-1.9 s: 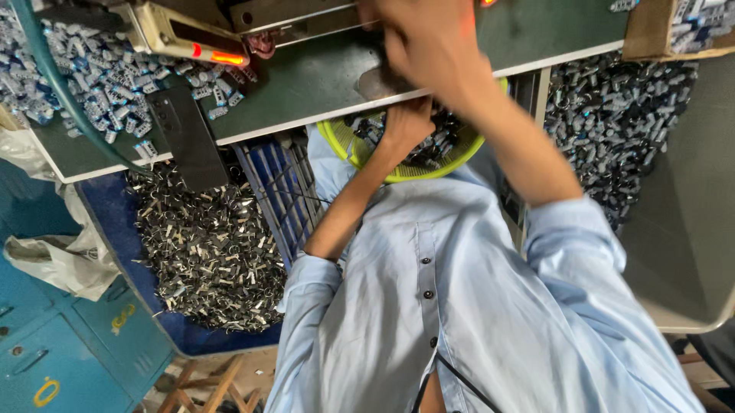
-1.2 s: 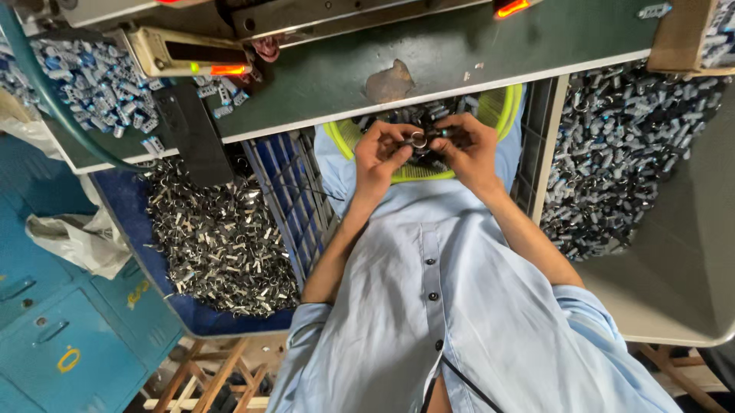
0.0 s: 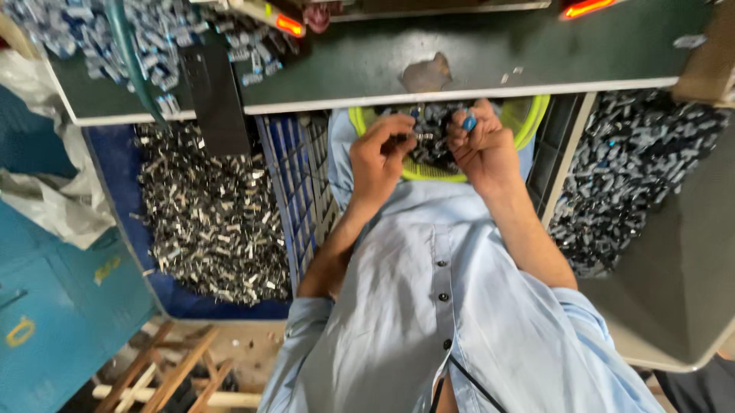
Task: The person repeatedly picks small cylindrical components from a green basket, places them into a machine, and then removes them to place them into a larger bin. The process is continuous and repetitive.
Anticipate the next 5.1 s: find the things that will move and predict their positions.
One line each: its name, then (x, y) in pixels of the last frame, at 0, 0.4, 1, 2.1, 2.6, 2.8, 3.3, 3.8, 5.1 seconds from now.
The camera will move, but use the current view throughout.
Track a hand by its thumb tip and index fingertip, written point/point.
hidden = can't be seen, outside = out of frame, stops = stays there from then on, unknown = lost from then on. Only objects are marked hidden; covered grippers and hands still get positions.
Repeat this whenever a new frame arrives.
small grey and blue cylindrical component: (469, 123) (469, 81) hidden hidden hidden hidden hidden hidden hidden
small grey and blue cylindrical component: hidden hidden hidden hidden hidden hidden (420, 159) (444, 154) hidden
left hand: (409, 144)/(407, 135) (385, 162)/(399, 174) (359, 167)/(382, 172) (344, 190)/(354, 176) (449, 130)/(447, 123) (474, 115)/(483, 96) (411, 171)/(419, 166) (427, 161)/(427, 149) (359, 162)/(370, 161)
right hand: (469, 127)/(477, 115) (471, 87)/(496, 80) (451, 62)/(460, 39) (455, 75)/(483, 66) unknown

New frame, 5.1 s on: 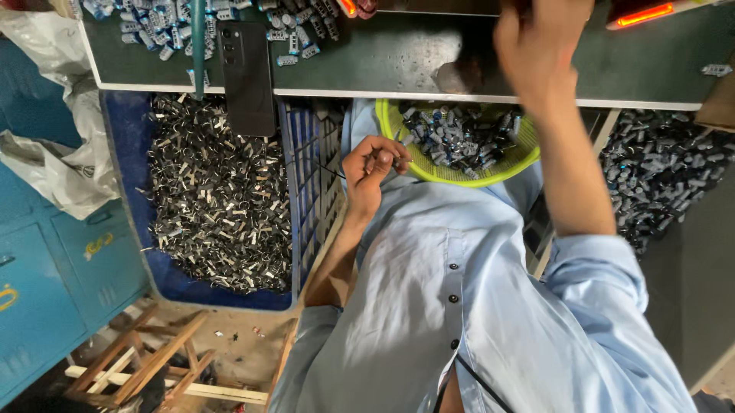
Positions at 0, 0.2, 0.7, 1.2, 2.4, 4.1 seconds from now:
left hand: (386, 152)/(396, 153) (386, 152)/(395, 154) (391, 166)/(406, 168) (419, 157)/(411, 146) (431, 188)/(426, 168) (441, 139)/(437, 123)
right hand: (511, 25)/(511, 18) (451, 112)/(448, 110) (429, 154)/(428, 145) (435, 154)/(433, 151) (510, 133)/(539, 120) (483, 44)/(495, 30)

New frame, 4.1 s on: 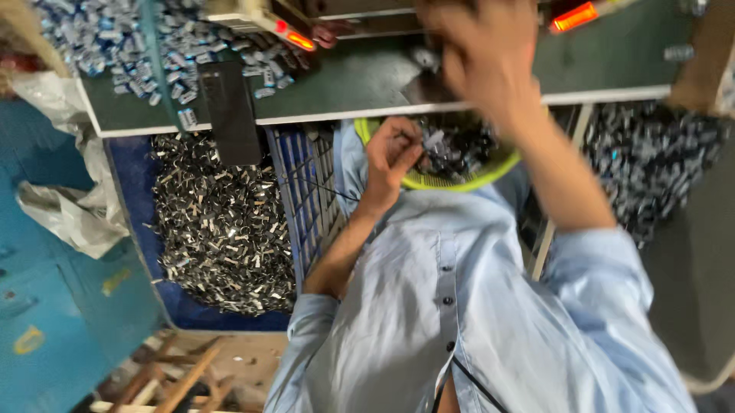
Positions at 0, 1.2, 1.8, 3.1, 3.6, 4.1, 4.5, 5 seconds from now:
small grey and blue cylindrical component: hidden hidden hidden hidden hidden (475, 152) (454, 149) (475, 139)
left hand: (419, 148)/(414, 133) (391, 166)/(400, 179) (351, 151)/(362, 158) (339, 186)/(367, 178) (463, 145)/(453, 139) (466, 157)/(466, 144) (425, 159)/(435, 150) (403, 168)/(402, 160)
right hand: (441, 57)/(447, 43) outside (391, 131)/(390, 108) outside (497, 119)/(495, 124) (485, 161)/(495, 141) (461, 146)/(471, 135) (472, 146)/(487, 135)

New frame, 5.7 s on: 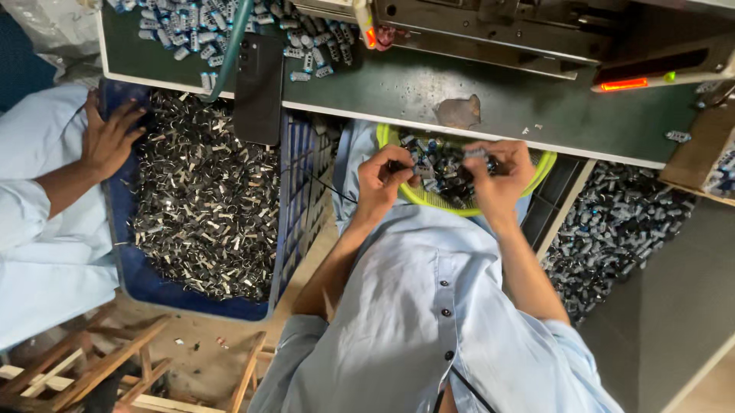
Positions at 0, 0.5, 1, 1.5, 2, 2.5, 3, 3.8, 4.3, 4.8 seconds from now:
small grey and blue cylindrical component: hidden hidden hidden hidden hidden hidden (486, 193) (481, 155) hidden hidden
left hand: (412, 172)/(411, 166) (404, 172)/(400, 163) (415, 174)/(408, 167) (390, 206)/(384, 197) (419, 198)/(417, 187) (474, 176)/(493, 170) (478, 195)/(480, 184) (410, 171)/(412, 178) (385, 178)/(396, 184) (383, 176)/(390, 180)
right hand: (473, 151)/(493, 145) (526, 32)/(508, 8) (424, 170)/(432, 161) (431, 169)/(447, 157) unknown

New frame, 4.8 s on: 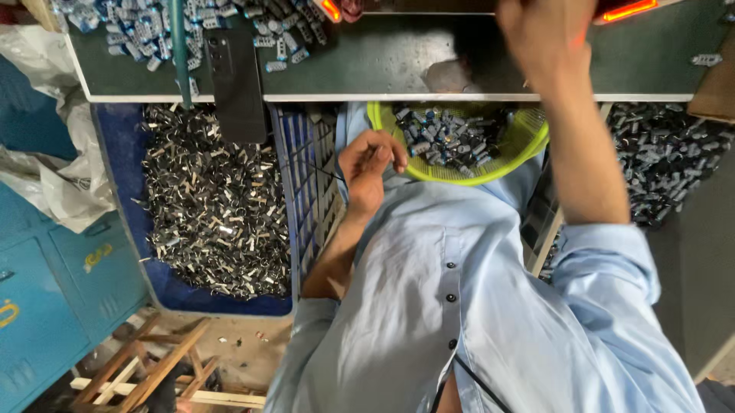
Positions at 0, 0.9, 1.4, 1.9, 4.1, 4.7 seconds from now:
left hand: (383, 149)/(392, 153) (416, 179)/(417, 168) (439, 153)/(438, 145) (503, 118)/(523, 104) (474, 148)/(474, 128) (448, 151)/(450, 144)
right hand: (517, 17)/(504, 15) (463, 132)/(488, 123) unknown

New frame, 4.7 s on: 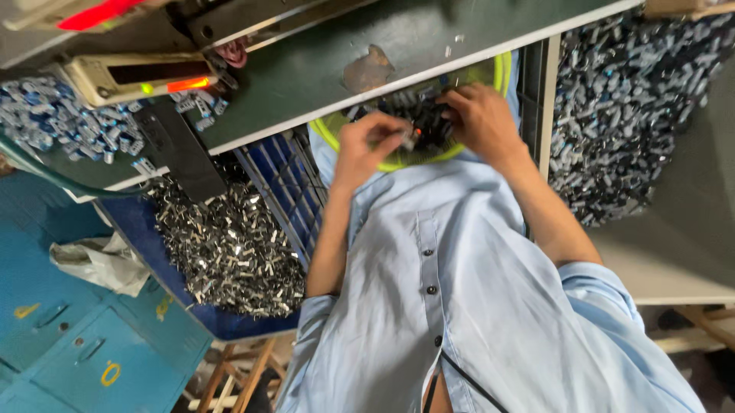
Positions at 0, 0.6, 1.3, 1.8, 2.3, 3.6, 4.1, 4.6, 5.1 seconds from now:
small grey and blue cylindrical component: hidden hidden (453, 101) (388, 18) hidden hidden hidden hidden hidden
black and silver metal clip: hidden hidden (389, 151) (385, 149) (328, 151) hidden hidden hidden hidden
left hand: (401, 139)/(403, 130) (405, 156)/(398, 138) (400, 154)/(398, 144) (387, 154)/(388, 139) (349, 143)/(346, 138) (322, 201)/(319, 194) (429, 134)/(429, 130) (457, 150)/(455, 131) (443, 150)/(453, 134)
right hand: (448, 117)/(443, 104) (447, 132)/(439, 121) (445, 110)/(452, 91) (399, 19)/(407, 9) outside unknown

